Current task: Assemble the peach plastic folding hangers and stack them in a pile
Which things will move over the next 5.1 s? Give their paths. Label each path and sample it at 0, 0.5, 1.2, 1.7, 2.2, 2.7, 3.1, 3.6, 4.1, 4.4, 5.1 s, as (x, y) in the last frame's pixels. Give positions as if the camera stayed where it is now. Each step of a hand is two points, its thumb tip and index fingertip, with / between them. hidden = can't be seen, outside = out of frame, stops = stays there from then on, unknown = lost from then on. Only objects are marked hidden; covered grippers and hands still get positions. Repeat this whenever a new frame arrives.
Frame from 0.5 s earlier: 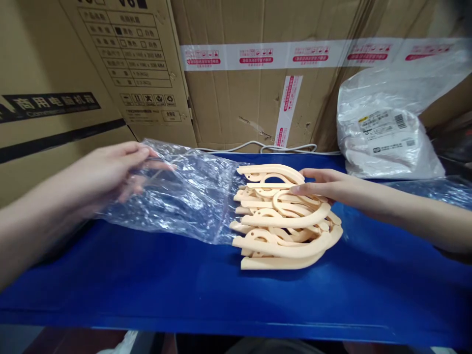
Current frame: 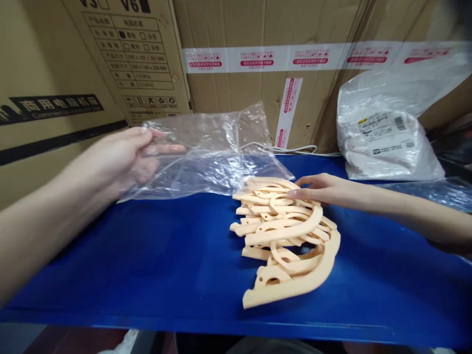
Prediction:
clear plastic bag: (209, 179) (259, 159) (392, 174) (453, 215) (395, 147) stops
bundle of peach folding hangers: (284, 231) (288, 245) (288, 245) (293, 232) (285, 224) (282, 228) stops
peach folding hanger: hidden hidden hidden hidden hidden hidden (275, 189) (274, 190) (280, 187) (291, 168) (332, 134)
right hand: (290, 198)/(291, 199) (302, 184)/(302, 191) (334, 104)/(333, 113) (394, 171)/(395, 168) unknown

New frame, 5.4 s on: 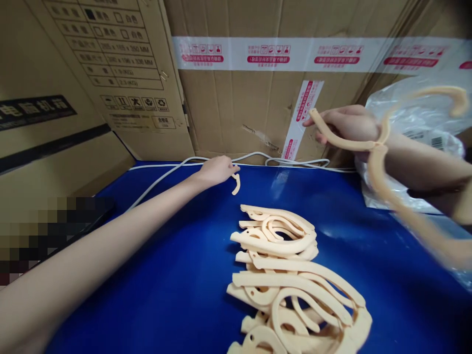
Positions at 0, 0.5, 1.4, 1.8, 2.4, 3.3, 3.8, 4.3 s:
peach folding hanger: (327, 151) (280, 126) (275, 156) (257, 157) (285, 164) (292, 157) (323, 160) (348, 125)
peach hanger end piece: (236, 183) hidden hidden hidden (234, 169) stops
peach hanger arm: hidden hidden (317, 188) (318, 184) (310, 173) stops
left hand: (244, 166)/(235, 171) (267, 132)/(275, 147) (273, 161)/(268, 163) (274, 144)/(270, 157) (298, 161)/(302, 153) (279, 154)/(275, 167) (275, 152)/(274, 162) (282, 145)/(282, 170)

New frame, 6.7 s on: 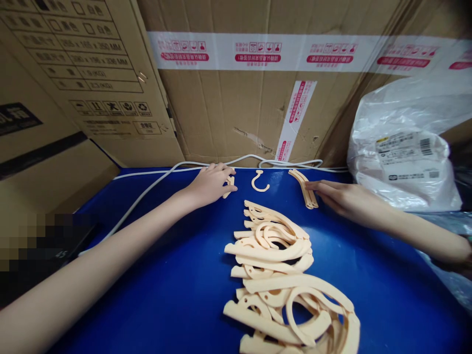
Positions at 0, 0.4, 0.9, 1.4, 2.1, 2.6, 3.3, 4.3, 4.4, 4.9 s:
peach folding hanger: (284, 345) outside (253, 350) (342, 186) (312, 165) (298, 156) (265, 158) (258, 174) (256, 177) (287, 156)
peach hanger end piece: hidden hidden hidden (238, 174) (236, 179) (232, 189) stops
left hand: (236, 187)/(234, 174) (241, 181)/(236, 168) (257, 176)/(256, 175) (273, 137)/(274, 159) (241, 159)/(239, 167) (251, 145)/(250, 169) (274, 164)/(285, 159) (267, 179)/(264, 178) (273, 173)/(264, 176) (273, 140)/(272, 155)

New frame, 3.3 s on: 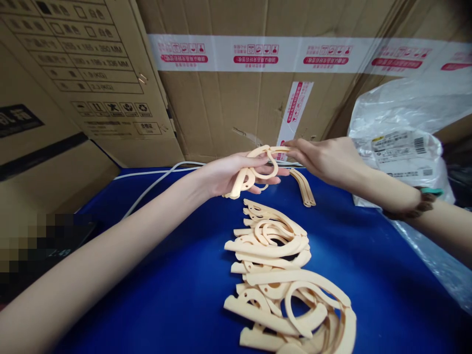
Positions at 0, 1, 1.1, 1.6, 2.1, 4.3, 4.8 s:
peach folding hanger: (264, 157) (257, 173) (255, 176) (285, 155) (327, 173) hidden hidden
peach hanger hook: hidden hidden hidden (265, 162) (278, 163) (269, 183) (269, 183)
left hand: (272, 162)/(283, 158) (266, 178)/(263, 177) (271, 172)/(263, 175) (271, 139)/(270, 154) (277, 149)/(276, 162) (238, 176)/(238, 173) (253, 201)/(259, 197)
right hand: (292, 153)/(290, 145) (308, 171)/(311, 178) (308, 172)/(310, 177) (286, 148)/(288, 160) (294, 148)/(289, 157) unknown

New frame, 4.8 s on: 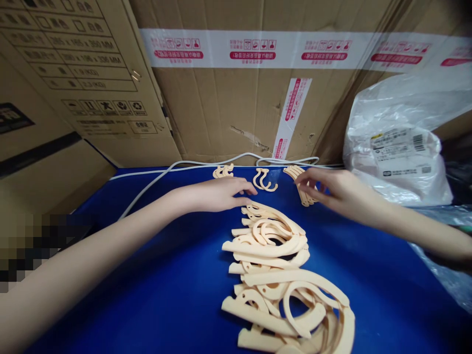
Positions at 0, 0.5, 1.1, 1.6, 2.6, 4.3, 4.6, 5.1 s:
peach folding hanger: (274, 216) (291, 202) (313, 182) (354, 174) (267, 151) (256, 174) (254, 171) (294, 150)
peach hanger end piece: hidden hidden (255, 174) (234, 184) hidden hidden hidden (231, 185)
left hand: (251, 201)/(257, 196) (261, 175)/(263, 178) (264, 140)/(257, 159) (245, 166)/(232, 175) (274, 167)/(287, 164) (279, 168)/(266, 176) (278, 156)/(260, 168) (264, 143)/(258, 159)
right hand: (301, 190)/(297, 188) (268, 177)/(272, 182) (287, 153)/(282, 144) (302, 165)/(296, 165) (296, 153)/(295, 148) (287, 183)/(305, 174) (286, 170)/(304, 172) (288, 146)/(285, 159)

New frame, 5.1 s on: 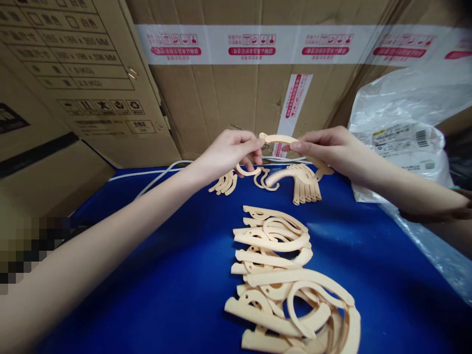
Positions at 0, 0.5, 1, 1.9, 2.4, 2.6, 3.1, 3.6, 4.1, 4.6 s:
peach folding hanger: (303, 184) (303, 184) (303, 184) (303, 184) (303, 184) (303, 184) (290, 183) (289, 180) (289, 180) hidden
peach folding hanger: (313, 184) (313, 184) (313, 184) (313, 184) (313, 184) (313, 184) (299, 184) (299, 180) (299, 180) hidden
peach folding hanger: (295, 148) (332, 173) (306, 143) (320, 134) (314, 155) (312, 164) (307, 182) (306, 183) (307, 176) hidden
peach folding hanger: hidden hidden hidden (278, 220) (278, 220) (278, 220) (278, 220) (278, 220) (280, 220) (307, 195)
peach hanger arm: (297, 184) (297, 184) (297, 184) (297, 184) (297, 184) (297, 184) (284, 183) (284, 179) stops
peach hanger arm: (308, 184) (308, 184) (308, 184) (308, 184) (308, 184) (308, 184) (295, 183) (294, 180) (294, 180) hidden
peach hanger arm: (316, 187) (316, 187) (316, 187) (316, 187) (316, 187) (316, 187) (304, 183) (303, 180) (303, 180) hidden
peach hanger hook: (249, 162) (262, 174) (264, 177) (269, 182) (269, 182) (269, 182) (269, 182) (269, 182) (269, 182) hidden
peach hanger end piece: hidden hidden hidden (239, 177) (234, 179) (231, 179) (229, 179) (228, 176) (227, 173) hidden
left hand: (265, 141)/(259, 158) (261, 163)/(258, 179) (274, 150)/(275, 172) (247, 159)/(242, 166) (241, 184)/(243, 172) (236, 183)/(237, 171) (237, 182)/(235, 171) (253, 194)/(256, 189) (256, 216)/(254, 213) (265, 151)/(268, 162)
right hand: (290, 144)/(287, 157) (297, 145)/(289, 155) (321, 131)/(324, 124) (315, 137)/(318, 142) unknown

